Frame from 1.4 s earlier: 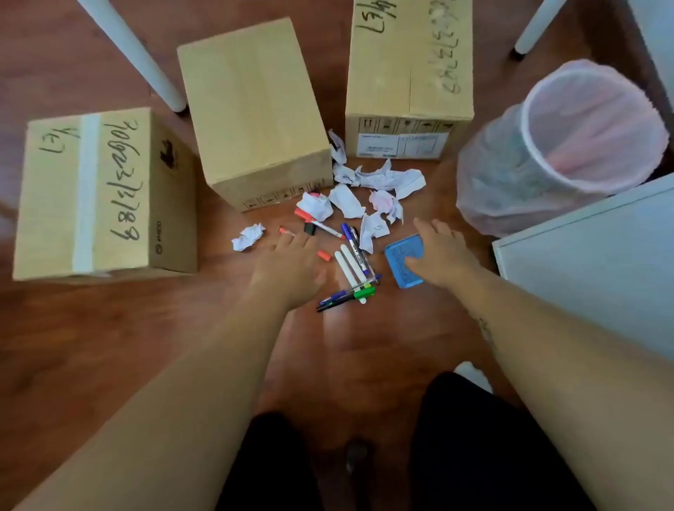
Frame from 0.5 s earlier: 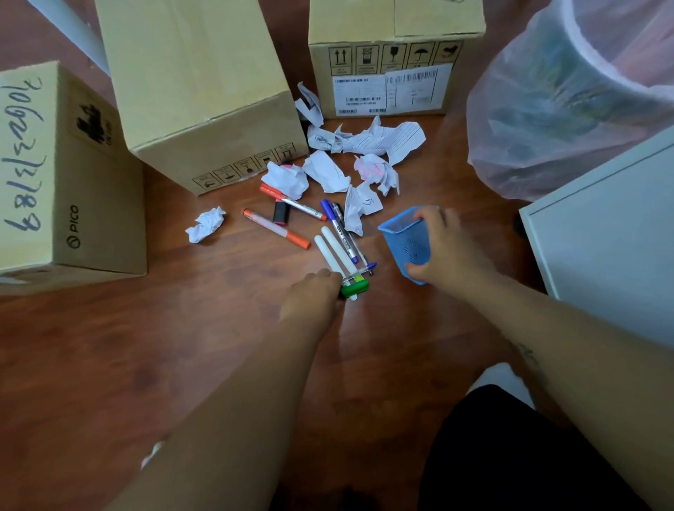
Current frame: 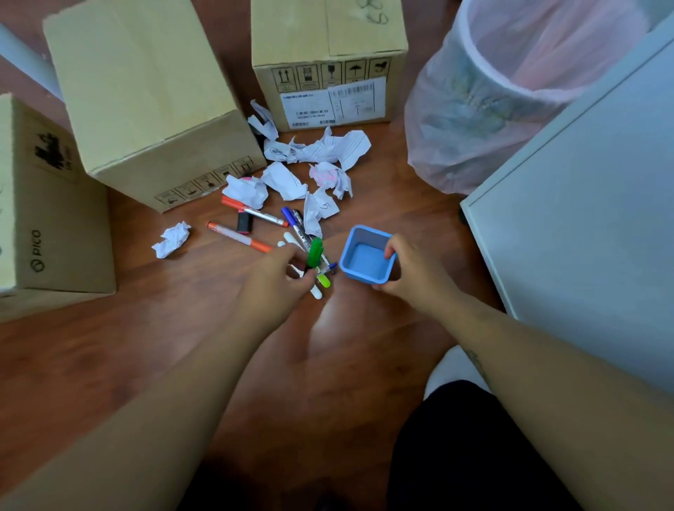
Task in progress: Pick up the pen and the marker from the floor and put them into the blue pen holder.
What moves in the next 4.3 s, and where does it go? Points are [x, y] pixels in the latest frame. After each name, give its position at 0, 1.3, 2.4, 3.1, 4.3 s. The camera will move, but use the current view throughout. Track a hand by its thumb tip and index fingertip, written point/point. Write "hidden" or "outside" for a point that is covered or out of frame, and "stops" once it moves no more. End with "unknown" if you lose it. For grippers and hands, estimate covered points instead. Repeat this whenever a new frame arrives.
blue mesh pen holder: [368, 256] [374, 261] [385, 262] stops
green-capped black marker: [314, 255] [377, 249] stops
blue ballpoint pen: [327, 269] hidden [296, 288] [268, 287] [358, 225]
white highlighter with yellow-green cap: [309, 260] [309, 260] [309, 260] [298, 252] [411, 257]
left hand: [313, 273]/[309, 269] [364, 259]/[359, 243] [276, 293]/[274, 281] [250, 307]/[249, 301] [366, 245]/[356, 243]
right hand: [376, 286]/[388, 257] [376, 290]/[387, 232] [305, 243]/[306, 243] [313, 253]/[314, 258] [408, 255]/[417, 258]

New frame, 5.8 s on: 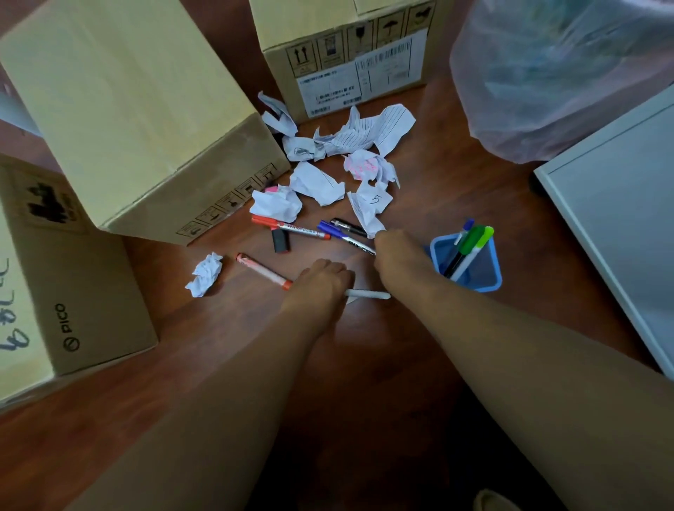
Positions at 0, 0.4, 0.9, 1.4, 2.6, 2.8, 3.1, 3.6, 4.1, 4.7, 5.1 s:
white highlighter with green tip: [360, 294] [355, 296] [416, 235] [454, 232] [454, 264] stops
blue-capped marker: [347, 237] [346, 216] [533, 178] [481, 220] [443, 243] [437, 247] stops
red-capped marker: [291, 227] [291, 227] [291, 227] [291, 227] [291, 227] [291, 227] [289, 228] [291, 226] [303, 168] [505, 226] [490, 255]
orange marker: [264, 271] [264, 271] [264, 271] [264, 271] [264, 271] [264, 271] [214, 301] [246, 311] [285, 264] [417, 239] [469, 240]
left hand: [343, 290]/[347, 286] [340, 301]/[340, 298] [416, 266]/[411, 261] [460, 257]/[453, 251] [299, 275]/[299, 277] [278, 292]/[276, 295] [251, 301]/[244, 308] [249, 307]/[242, 315] [286, 260]/[283, 259] [429, 247]/[411, 241] [477, 246]/[465, 242]
right hand: [382, 251]/[381, 244] [376, 245]/[379, 245] [503, 239]/[517, 238] [481, 263]/[483, 251] [350, 234]/[347, 234] [342, 242]/[335, 241] [329, 237]/[323, 231] [326, 232]/[325, 229] [326, 213]/[327, 212] [478, 259]/[486, 248] [480, 275]/[479, 263]

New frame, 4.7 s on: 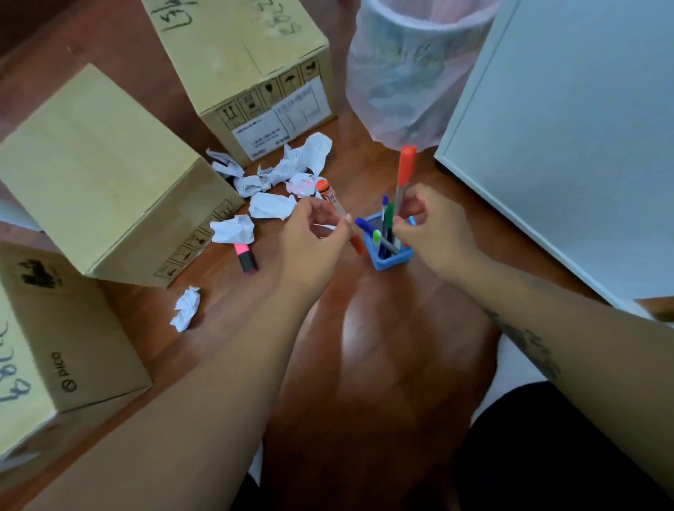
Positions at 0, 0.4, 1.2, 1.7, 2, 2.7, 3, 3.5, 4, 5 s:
red-capped marker: [402, 190] [409, 218] stops
orange marker: [340, 215] [376, 205] hidden hidden hidden hidden hidden [388, 240] stops
pink highlighter with black cap: [244, 254] [244, 254] [244, 254] [244, 254] [243, 249] [246, 247] [286, 225] [364, 202] [387, 198] [414, 208]
black and clear pen: [300, 234] [300, 234] [300, 234] [300, 234] [301, 241] [294, 217] [331, 194] [422, 191] [408, 203] [408, 203]
left hand: [349, 217]/[336, 218] [384, 208]/[374, 206] [313, 225]/[306, 230] [256, 256]/[249, 259] [252, 250]/[235, 253] [267, 260]/[255, 262] [309, 243]/[293, 235] [375, 226]/[368, 217] [384, 216]/[376, 198] [397, 191]/[412, 178]
right hand: [392, 219]/[394, 209] [408, 240]/[406, 231] [350, 188]/[356, 189] [306, 235]/[301, 236] [321, 237]/[316, 237] [290, 209]/[298, 207] [326, 189]/[334, 177] [416, 192]/[421, 189] [401, 219]/[396, 197] [411, 226]/[406, 219]

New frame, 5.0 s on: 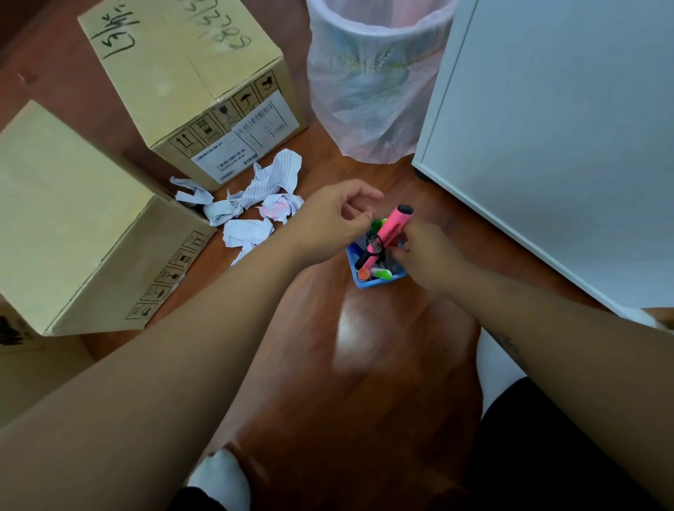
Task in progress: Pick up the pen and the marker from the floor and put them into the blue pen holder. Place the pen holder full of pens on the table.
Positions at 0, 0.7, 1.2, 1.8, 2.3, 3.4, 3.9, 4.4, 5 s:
blue mesh pen holder: [376, 263] [373, 261] [373, 261] [372, 271] [373, 245] hidden hidden hidden hidden
left hand: [367, 215]/[383, 200] [357, 235]/[348, 231] [376, 262]/[353, 211] [384, 257]/[356, 246] [376, 282]/[369, 213] unknown
right hand: [389, 247]/[384, 239] [386, 206]/[396, 207] [391, 282]/[382, 208] [373, 291]/[370, 240] [378, 276]/[374, 207] unknown

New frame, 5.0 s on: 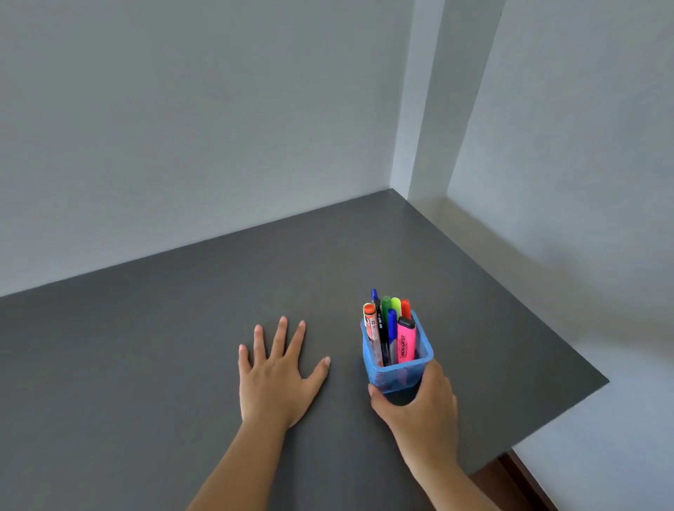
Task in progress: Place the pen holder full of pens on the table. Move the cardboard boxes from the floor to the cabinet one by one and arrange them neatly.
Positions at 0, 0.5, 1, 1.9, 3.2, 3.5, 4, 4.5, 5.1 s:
blue mesh pen holder: [396, 361] [394, 254] [388, 220] [391, 183] stops
left hand: [324, 355]/[299, 318] [326, 367]/[304, 335] [329, 268]/[305, 247] [329, 269]/[309, 252] [329, 271]/[307, 253] [326, 295]/[309, 274] outside/[249, 461] outside/[251, 471] outside
right hand: [368, 391]/[410, 360] [374, 268]/[403, 262] [373, 232]/[398, 227] [379, 196]/[408, 183] [378, 366]/[391, 350] [371, 382]/[388, 342] [379, 386]/[390, 351] [386, 470]/[390, 441] outside

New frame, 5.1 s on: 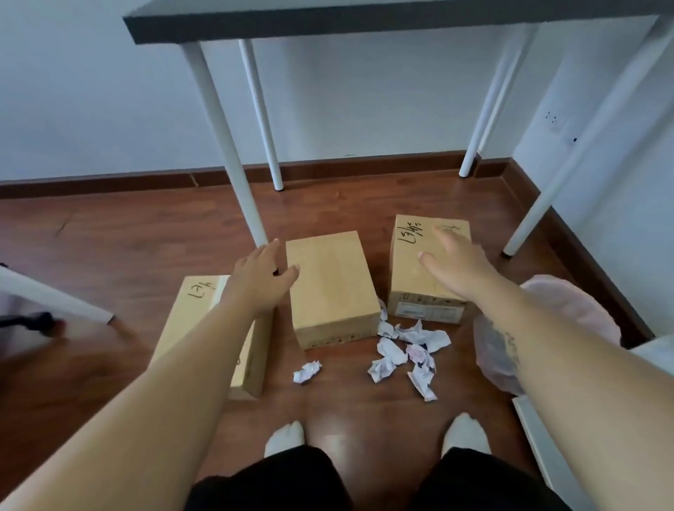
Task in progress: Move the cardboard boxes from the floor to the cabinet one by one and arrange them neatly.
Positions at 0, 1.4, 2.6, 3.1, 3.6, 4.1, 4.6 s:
PICO cardboard box with white tape: [214, 335] [226, 338] [221, 366] [185, 294] [129, 189] [383, 51] hidden
left hand: [297, 264]/[278, 240] [179, 361]/[138, 374] [147, 377]/[137, 378] [58, 304]/[46, 310] outside unknown
right hand: [420, 250]/[433, 223] [235, 309]/[239, 289] [224, 310]/[233, 307] [182, 237]/[196, 238] [56, 33]/[122, 63] unknown

